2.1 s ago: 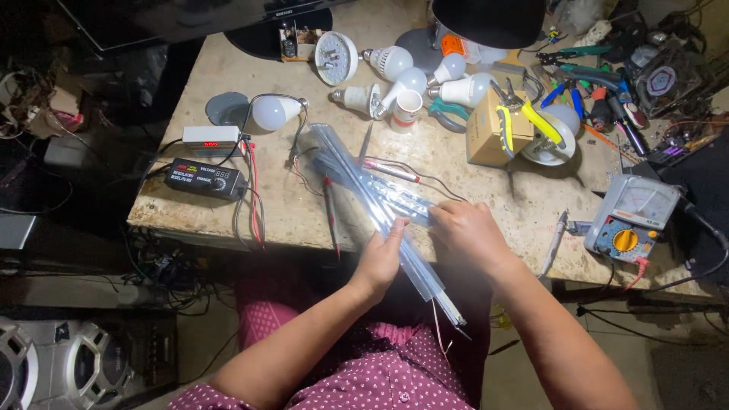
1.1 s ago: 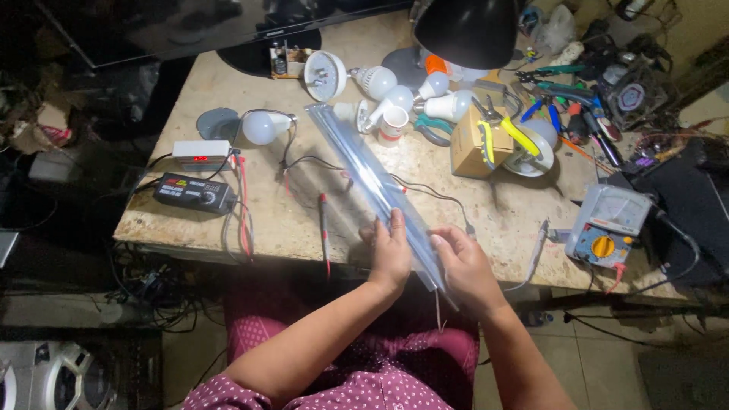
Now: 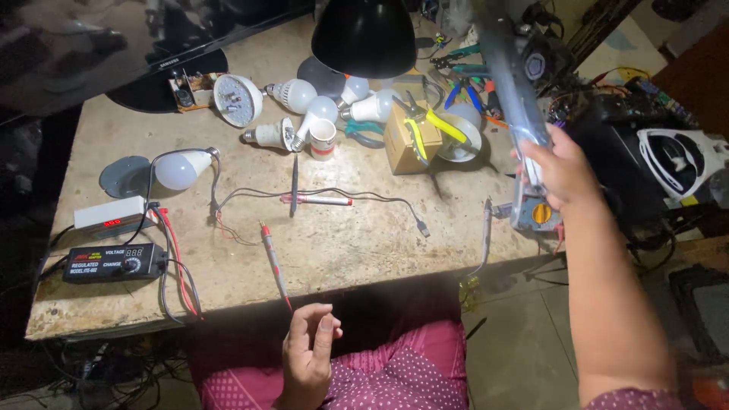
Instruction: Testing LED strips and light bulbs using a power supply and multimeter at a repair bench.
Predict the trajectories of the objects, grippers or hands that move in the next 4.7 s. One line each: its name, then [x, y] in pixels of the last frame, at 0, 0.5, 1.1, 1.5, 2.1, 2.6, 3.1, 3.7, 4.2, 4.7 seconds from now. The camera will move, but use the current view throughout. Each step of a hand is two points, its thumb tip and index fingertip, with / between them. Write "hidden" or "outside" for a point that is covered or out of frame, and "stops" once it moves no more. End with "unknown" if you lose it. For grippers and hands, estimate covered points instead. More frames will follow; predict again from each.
bundle of LED strips in clear sleeves: [515, 97] [454, 109] [436, 81] stops
small cardboard box: [411, 139] [411, 139] [406, 142] [411, 140] [436, 125] [442, 124] stops
yellow-handled pliers: [426, 125] [426, 125] [412, 119] [420, 117] [448, 104] [460, 111] stops
black regulated power supply: [114, 263] [114, 263] [114, 263] [114, 263] [114, 263] [114, 263] [114, 263] [114, 270] [87, 280] [83, 276]
left hand: [326, 322]/[330, 311] [236, 376]/[238, 367] [258, 362]/[255, 357] [254, 361]/[248, 358] [252, 361]/[246, 358] [242, 367]/[238, 362] [183, 351]/[174, 347] [164, 274]/[54, 263] [142, 282]/[24, 275] [118, 235]/[98, 197]
right hand: [522, 144]/[523, 131] [468, 113]/[482, 113] [383, 141]/[428, 86] [405, 139]/[436, 88] [433, 124]/[464, 73] [391, 176]/[391, 164] [365, 227]/[366, 219] [363, 230]/[363, 223] stops

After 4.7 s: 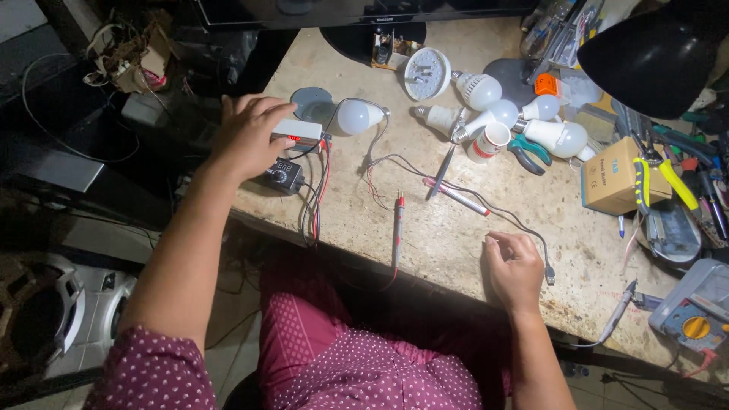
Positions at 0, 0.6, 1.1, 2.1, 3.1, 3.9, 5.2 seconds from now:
white meter box with red display: [296, 132] [266, 132] stops
dark metal tweezers: [441, 173] [441, 173] [441, 173] [479, 171] [582, 213] stops
red and white paper cup: [491, 141] [491, 141] [491, 141] [491, 141] hidden [489, 142] [496, 245]
small LED bulb without dome: [442, 120] [442, 120] [442, 120] [442, 120] [442, 120] [522, 116] [506, 228]
left hand: [293, 144]/[295, 108] [258, 136]/[266, 118] [352, 164]/[353, 146] [371, 200]/[367, 191] [372, 200]/[373, 192] [373, 199]/[373, 194] [379, 201]/[381, 195]
right hand: [489, 239]/[490, 233] [488, 239]/[489, 233] [493, 236]/[494, 231] [478, 184]/[479, 165] [446, 144]/[455, 108] [509, 132]/[541, 85] [475, 244]/[519, 203]

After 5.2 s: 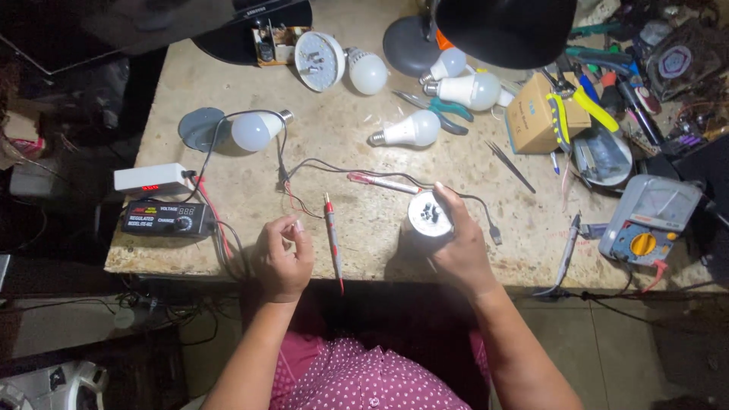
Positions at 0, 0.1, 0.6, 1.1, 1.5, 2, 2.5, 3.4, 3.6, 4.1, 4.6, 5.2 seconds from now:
red and white paper cup: [427, 231] [428, 229] [425, 230] [419, 228] [420, 225] [425, 226] [427, 224] [424, 223] [428, 224] [427, 223] [417, 216] [417, 218]
small LED bulb without dome: [431, 213] [432, 211] [427, 212] [418, 209] [419, 208] [425, 209] [427, 206] [423, 205] [428, 206] [427, 210] [481, 144] [451, 152]
white LED bulb: [410, 130] [410, 130] [415, 161] [415, 151] [395, 122] [380, 135] [367, 161] [377, 203] [376, 207] [384, 192] [388, 190] [385, 185]
left hand: [295, 223]/[294, 216] [296, 224]/[296, 217] [380, 169]/[387, 135] [401, 171]/[401, 141] [381, 139]/[379, 132] [383, 161]/[376, 143] [377, 191]/[363, 167] [378, 229]/[349, 188] [379, 237]/[348, 192] [407, 232]/[399, 175] [432, 240]/[406, 179] [382, 210]/[373, 167]
right hand: [407, 237]/[436, 183] [409, 236]/[439, 182] [429, 234]/[444, 200] [421, 235]/[435, 208] [427, 233]/[435, 209] [432, 234]/[436, 217] [416, 238]/[437, 217] [429, 235]/[432, 219] [428, 248]/[442, 202] [411, 237]/[449, 164] [496, 136]/[527, 130] [476, 174]/[503, 155]

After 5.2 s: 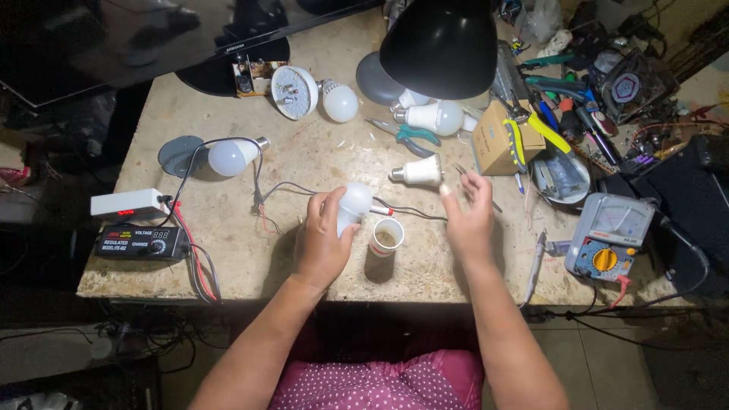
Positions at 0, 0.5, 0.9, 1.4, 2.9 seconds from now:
white LED bulb: [353, 206] [389, 152] [384, 156] stops
ribbed white LED bulb: [338, 101] [338, 101] [338, 102] [333, 91] [356, 135]
large open LED bulb housing: [294, 92] [294, 92] [294, 92] [294, 92] [318, 159]
left hand: [354, 230]/[343, 190] [381, 170]/[391, 133] [328, 117]/[323, 87] [340, 110]/[345, 92] [337, 180]/[309, 135]
right hand: [442, 195]/[466, 176] [414, 242]/[434, 222] stops

